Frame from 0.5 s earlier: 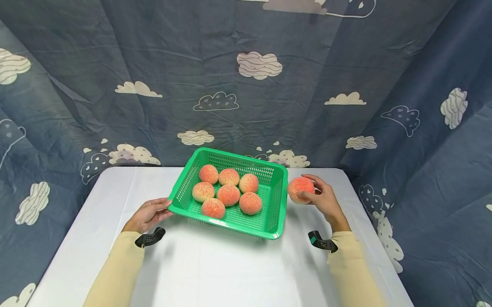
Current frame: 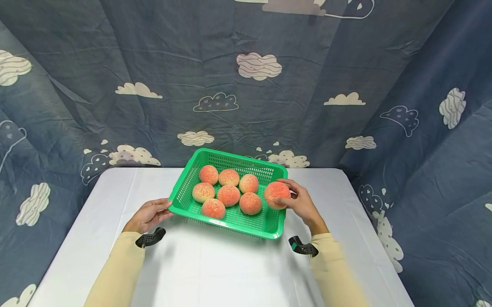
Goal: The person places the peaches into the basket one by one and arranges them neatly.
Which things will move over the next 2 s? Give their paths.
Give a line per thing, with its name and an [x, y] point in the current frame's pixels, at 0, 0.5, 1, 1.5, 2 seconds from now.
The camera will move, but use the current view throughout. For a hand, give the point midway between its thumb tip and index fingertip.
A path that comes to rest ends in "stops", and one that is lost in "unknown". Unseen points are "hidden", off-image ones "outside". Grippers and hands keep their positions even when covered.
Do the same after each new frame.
peach: [277, 195] [253, 202] [238, 209] [240, 214] [243, 216]
right hand: [282, 188] [258, 195] [243, 204] [243, 210] [248, 211]

